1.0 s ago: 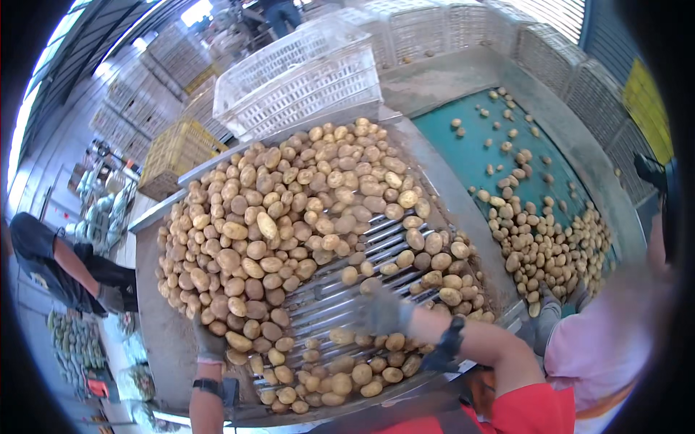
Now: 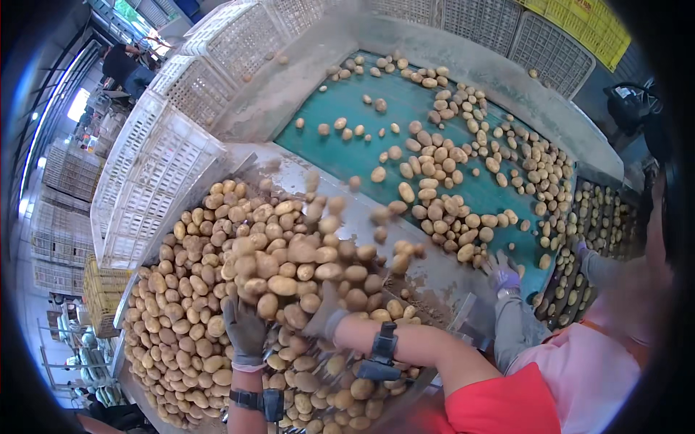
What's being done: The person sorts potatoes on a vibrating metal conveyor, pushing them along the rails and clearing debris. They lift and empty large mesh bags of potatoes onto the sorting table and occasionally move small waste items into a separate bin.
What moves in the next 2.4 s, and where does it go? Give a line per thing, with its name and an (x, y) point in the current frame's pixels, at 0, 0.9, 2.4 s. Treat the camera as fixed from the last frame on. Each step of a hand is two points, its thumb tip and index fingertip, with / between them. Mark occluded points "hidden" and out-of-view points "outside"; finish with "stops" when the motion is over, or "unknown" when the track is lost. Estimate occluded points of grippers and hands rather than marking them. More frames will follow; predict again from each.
bunch of potatoes: (289, 271) (302, 218) hidden
bunch of potatoes: hidden (286, 388) (244, 343)
left hand: (236, 305)/(233, 287) (294, 432)/(275, 419) (259, 358)/(220, 358)
right hand: (286, 322)/(322, 281) (335, 213)/(304, 213) (276, 356)/(270, 344)

